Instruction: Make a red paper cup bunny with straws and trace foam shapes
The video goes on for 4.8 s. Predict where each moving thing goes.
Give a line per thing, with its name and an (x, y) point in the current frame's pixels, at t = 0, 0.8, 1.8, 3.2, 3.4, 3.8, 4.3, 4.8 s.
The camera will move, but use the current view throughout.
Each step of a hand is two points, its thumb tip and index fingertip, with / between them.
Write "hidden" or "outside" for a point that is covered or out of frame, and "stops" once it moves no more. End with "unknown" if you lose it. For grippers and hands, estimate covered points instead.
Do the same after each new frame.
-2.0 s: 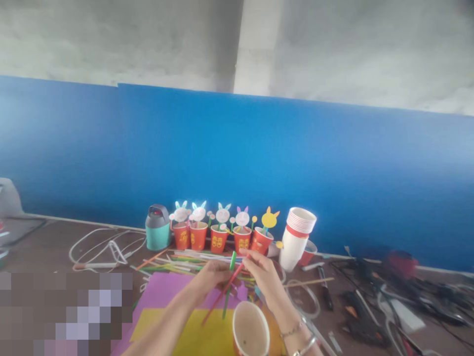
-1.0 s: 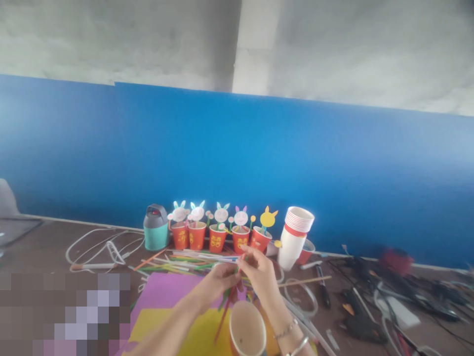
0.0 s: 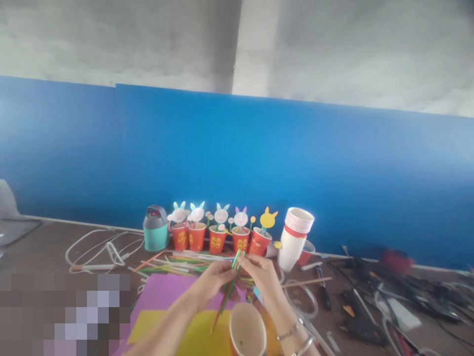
bunch of green and red straws: (230, 287) (237, 289) (256, 310) (234, 289) (228, 284) (218, 273) (214, 270) (219, 263)
roll of clear tape: hidden hidden (226, 282) (226, 282) (226, 282) (226, 282) (236, 270) (245, 259)
left hand: (242, 270)/(246, 274) (258, 267)/(257, 274) (270, 287)/(274, 289) (241, 267)/(243, 268) (236, 261)/(238, 261) (225, 252)/(227, 251) (224, 250)/(224, 251) (232, 253)/(234, 252)
right hand: (238, 256)/(236, 264) (246, 253)/(245, 263) (253, 269)/(255, 289) unknown

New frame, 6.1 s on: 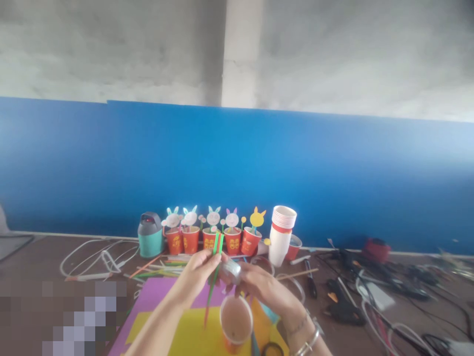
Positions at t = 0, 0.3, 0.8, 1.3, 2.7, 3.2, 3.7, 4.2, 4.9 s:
bunch of green and red straws: (213, 271) (214, 271) (216, 272) (213, 269) (222, 260) (224, 261) (215, 267) (218, 260) (213, 256)
roll of clear tape: (231, 270) (232, 270) (233, 268) (227, 255) (240, 271) (239, 268) (230, 270) (232, 262) (227, 269)
left hand: (225, 254)/(228, 259) (225, 254)/(228, 260) (227, 254)/(229, 260) (218, 247)/(217, 247) (226, 258)/(230, 263) (224, 263)/(229, 258) (227, 253)/(224, 265) (226, 254)/(227, 263) (216, 252)/(221, 253)
right hand: (239, 271)/(224, 277) (239, 270)/(228, 272) (237, 262)/(229, 269) (235, 260)/(238, 251) (240, 257)/(234, 260) (240, 256)/(238, 264) (236, 254)/(234, 261) (232, 270)/(233, 255) (238, 271)/(234, 262)

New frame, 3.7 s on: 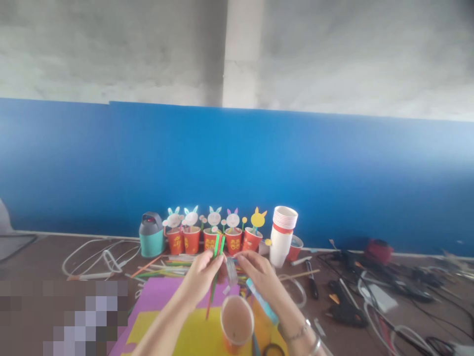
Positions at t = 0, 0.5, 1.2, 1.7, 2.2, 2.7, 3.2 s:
bunch of green and red straws: (216, 267) (218, 260) (214, 257) (224, 263) (223, 261) (220, 257) (220, 259)
left hand: (228, 253)/(225, 266) (227, 254)/(227, 263) (217, 253)/(222, 254) (223, 265)/(229, 262) (222, 265)/(228, 262) (220, 261)/(227, 260) (218, 262)/(224, 257)
right hand: (237, 254)/(234, 261) (233, 271)/(234, 255) (239, 271)/(235, 263) (236, 263)/(241, 269) (236, 268)/(240, 267) (235, 264)/(238, 266) (239, 250)/(240, 265)

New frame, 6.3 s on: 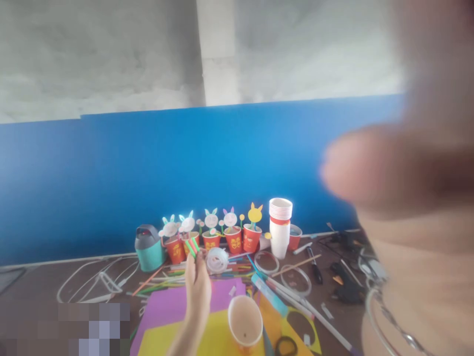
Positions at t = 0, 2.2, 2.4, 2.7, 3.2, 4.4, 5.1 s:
bunch of green and red straws: (197, 258) (195, 257) (194, 256) (195, 257) (203, 260) (215, 263) (216, 262)
roll of clear tape: (217, 260) (215, 257) (214, 258) (214, 258) (220, 261) (232, 263) (236, 263)
left hand: (203, 249)/(206, 253) (201, 247)/(205, 251) (201, 247)/(205, 251) (201, 247)/(204, 250) (208, 249)/(211, 251) (226, 257)/(227, 262) (229, 258)/(228, 264)

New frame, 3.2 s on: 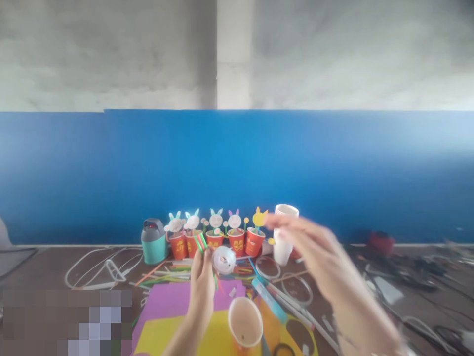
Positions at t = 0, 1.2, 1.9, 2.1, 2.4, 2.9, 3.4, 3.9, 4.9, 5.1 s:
bunch of green and red straws: (207, 257) (218, 262) (219, 261) (218, 261) (218, 262) (218, 268) (230, 278) (230, 279) (233, 283) (233, 273)
roll of clear tape: (224, 260) (235, 264) (239, 264) (240, 263) (241, 263) (259, 262) (250, 268) (250, 268) hidden hidden
left hand: (213, 247)/(215, 250) (230, 257)/(230, 262) (233, 258)/(231, 264) (232, 257)/(231, 264) (233, 256)/(232, 263) (230, 254)/(232, 258) (244, 268)/(242, 280) (246, 267)/(247, 281) (249, 267)/(249, 280) (243, 260)/(242, 276)
right hand: (268, 242)/(257, 239) (239, 274)/(237, 274) (246, 271)/(233, 260) (244, 268)/(236, 262) (243, 267)/(239, 269) (253, 257)/(251, 263) (245, 262)/(244, 269) (244, 262)/(247, 270) (241, 259)/(244, 268) (241, 259)/(240, 265)

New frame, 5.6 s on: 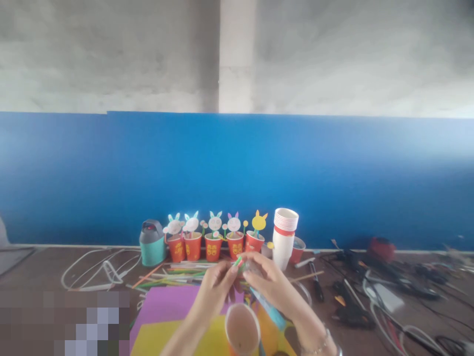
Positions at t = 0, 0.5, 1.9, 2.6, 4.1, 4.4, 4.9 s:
bunch of green and red straws: (234, 270) (234, 271) (247, 298) (243, 284) (226, 266) stops
roll of clear tape: (247, 269) hidden (250, 283) (248, 269) hidden (244, 270) (243, 271)
left hand: (239, 263)/(238, 282) (239, 264)/(238, 283) (258, 304)/(245, 322) (252, 283)/(245, 310) (230, 258)/(231, 270) stops
right hand: (244, 272)/(238, 258) (243, 266)/(234, 256) (251, 283)/(239, 270) (257, 259)/(245, 257) unknown

